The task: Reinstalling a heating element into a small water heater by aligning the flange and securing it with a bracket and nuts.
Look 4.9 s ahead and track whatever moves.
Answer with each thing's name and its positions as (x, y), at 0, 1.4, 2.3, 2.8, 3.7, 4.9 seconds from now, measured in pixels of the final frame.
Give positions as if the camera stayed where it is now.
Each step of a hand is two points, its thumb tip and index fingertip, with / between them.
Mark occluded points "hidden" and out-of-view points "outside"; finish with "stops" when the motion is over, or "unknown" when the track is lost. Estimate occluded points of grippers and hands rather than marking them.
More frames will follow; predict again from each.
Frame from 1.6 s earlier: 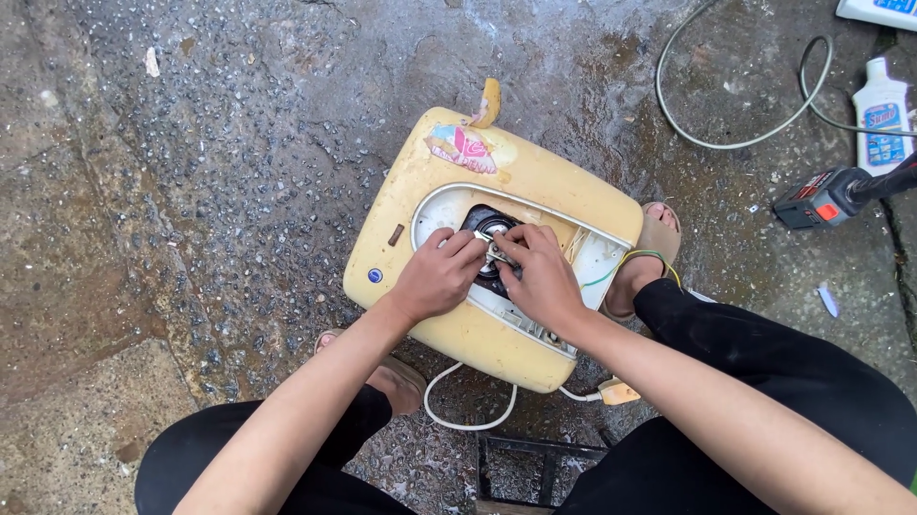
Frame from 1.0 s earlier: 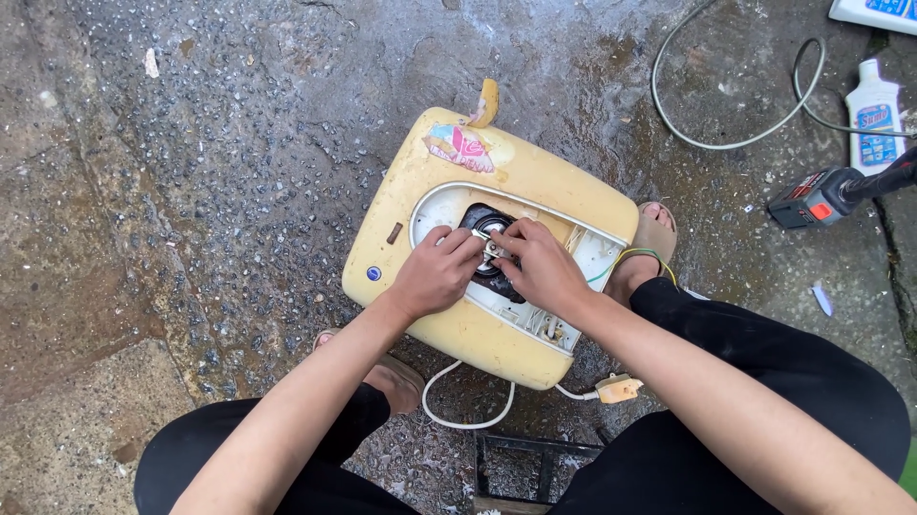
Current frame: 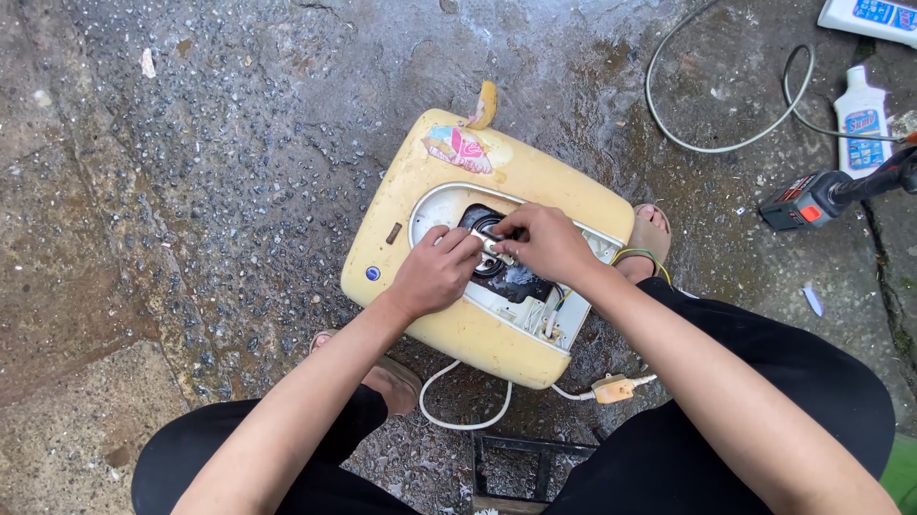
metal mounting bracket: (490, 246) (514, 210) (495, 246) stops
heating element with round flange: (486, 257) (489, 247) (488, 248) (486, 250) (492, 245) (492, 240)
right hand: (502, 253)/(499, 236) (521, 230)/(524, 212) (494, 263)/(494, 240) (497, 267)/(495, 239) (501, 270)/(495, 233) (496, 270)/(490, 244)

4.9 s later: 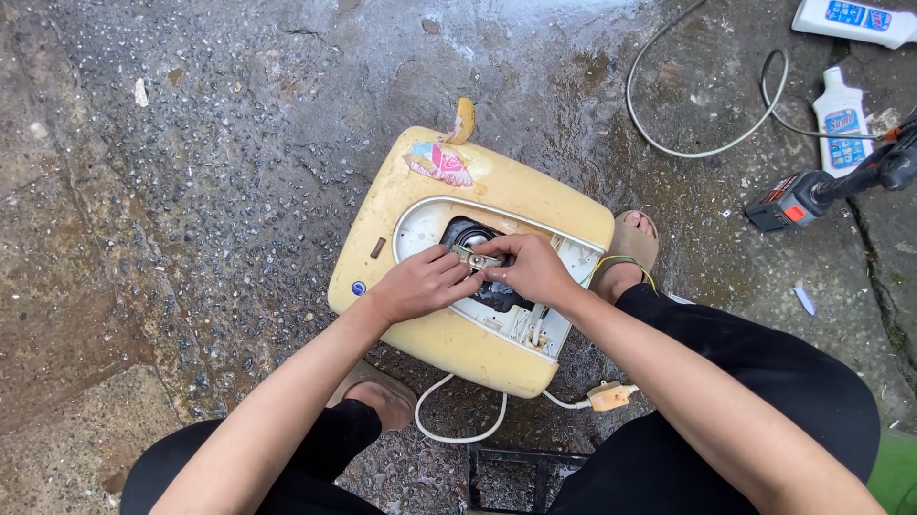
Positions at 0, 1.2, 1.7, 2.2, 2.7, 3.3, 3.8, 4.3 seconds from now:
left hand: (475, 276)/(471, 273) (473, 276)/(458, 276) (476, 276)/(463, 276) (470, 273)/(465, 274) (471, 272)/(467, 273) (474, 274)/(461, 273) (464, 268)/(463, 267) (457, 263)/(454, 267)
right hand: (483, 278)/(477, 253) (479, 277)/(474, 252) (481, 272)/(474, 245) (483, 278)/(478, 250) (569, 195)/(569, 167) (499, 274)/(489, 255) (483, 274)/(481, 256) (482, 297)/(472, 258)

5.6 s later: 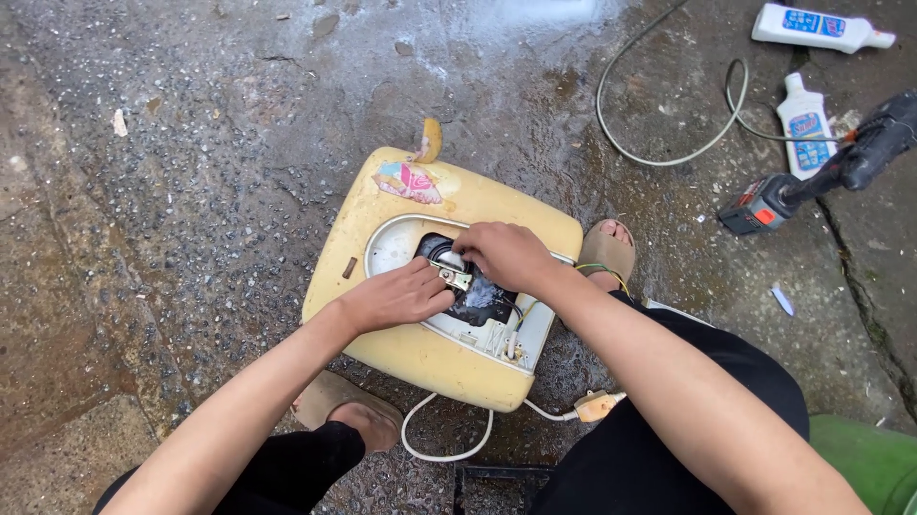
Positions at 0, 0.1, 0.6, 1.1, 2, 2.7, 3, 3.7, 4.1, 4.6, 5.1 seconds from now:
metal mounting bracket: (449, 276) (450, 276) (447, 277) (433, 275) (352, 305) (327, 298) (406, 292) (471, 273) (466, 271) stops
heating element with round flange: (450, 263) (447, 261) (451, 267) (441, 267) (358, 293) (333, 288) (414, 281) (471, 266) (464, 268) stops
left hand: (440, 293)/(433, 297) (440, 294)/(433, 297) (441, 296)/(433, 299) (412, 308)/(417, 299) (471, 283)/(477, 269) (556, 245)/(569, 232) (476, 282)/(479, 285) (460, 286)/(450, 294) (458, 281)/(447, 289) stops
right hand: (470, 259)/(461, 253) (466, 261)/(455, 259) (470, 281)/(434, 254) (868, 295)/(870, 273) (647, 372)/(647, 366) (615, 339)/(617, 341) (702, 332)/(698, 333) (473, 268)/(473, 269) (466, 267)/(466, 262) (476, 272)/(474, 263) (478, 265)/(468, 255)

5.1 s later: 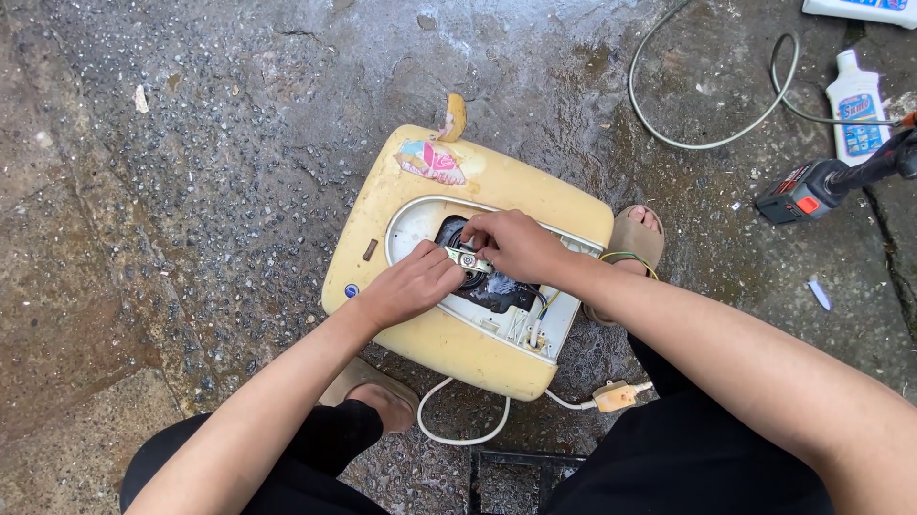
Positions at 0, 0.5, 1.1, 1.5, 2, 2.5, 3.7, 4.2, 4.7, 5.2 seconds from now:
left hand: (460, 273)/(447, 279) (462, 276)/(448, 280) (460, 273)/(447, 280) (461, 274)/(448, 280) (462, 275)/(448, 281) (459, 280)/(445, 284) (454, 275)/(439, 279) (432, 256)/(429, 236) (446, 277)/(448, 242) (458, 277)/(454, 255)
right hand: (482, 256)/(471, 246) (473, 259)/(475, 256) (482, 252)/(466, 251) (475, 251)/(465, 251) (466, 253)/(470, 252) (475, 258)/(464, 253) (477, 263)/(449, 237) (482, 260)/(460, 230) stops

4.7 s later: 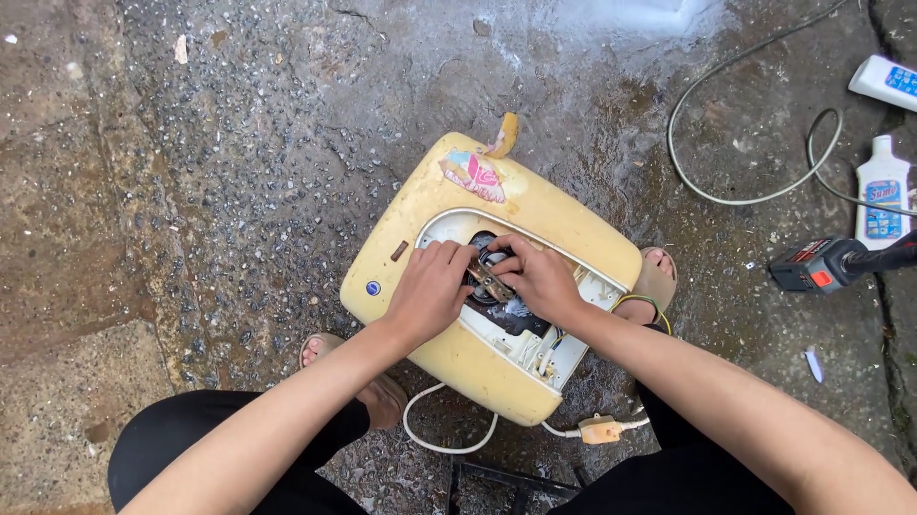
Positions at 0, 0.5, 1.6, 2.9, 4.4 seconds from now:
metal mounting bracket: (489, 279) (488, 284) (411, 206) (414, 197) (429, 183)
left hand: (467, 289)/(475, 255) (478, 291)/(478, 268) (407, 209)/(393, 203) (412, 198)/(396, 194) (424, 186)/(409, 181)
right hand: (502, 281)/(490, 249) (500, 281)/(491, 250) (506, 277)/(491, 277) (503, 278)/(495, 273) (504, 273)/(498, 273)

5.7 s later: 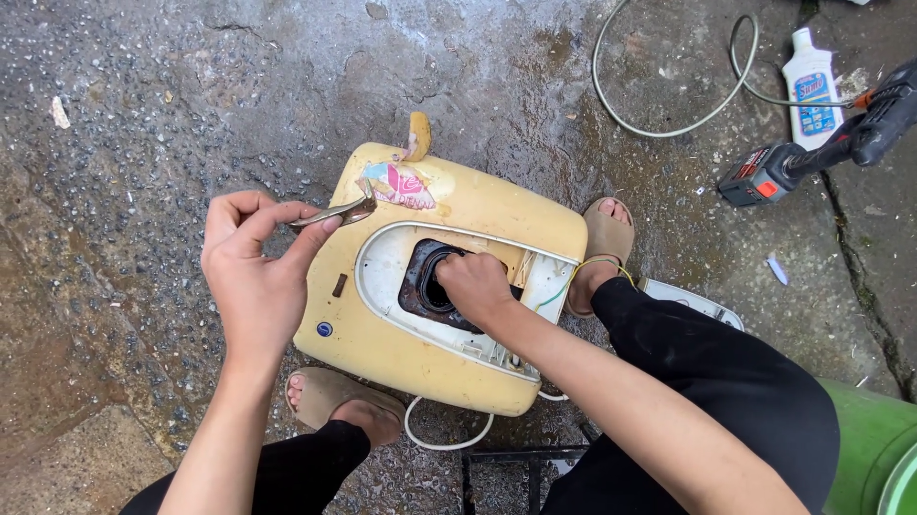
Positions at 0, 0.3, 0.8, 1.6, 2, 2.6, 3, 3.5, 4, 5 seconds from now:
metal mounting bracket: (335, 213) (333, 213) (356, 236) (352, 248) (353, 248) (354, 249) (353, 248) (352, 248) (338, 244) (338, 244)
left hand: (330, 218)/(315, 214) (329, 218)/(312, 214) (351, 243)/(337, 237) (350, 255)/(336, 250) (348, 255)/(337, 250) (344, 253)/(336, 246) (341, 245)/(328, 229) (347, 244)/(331, 222) (404, 285)/(394, 269) (438, 303)/(432, 292)
right hand: (455, 272)/(453, 275) (457, 271)/(450, 275) (459, 282)/(444, 284) (460, 287)/(443, 285) (458, 288)/(445, 290) (459, 287)/(447, 288) (452, 290)/(441, 292) (450, 288)/(440, 286) (447, 286)/(438, 285) (445, 283)/(432, 284)

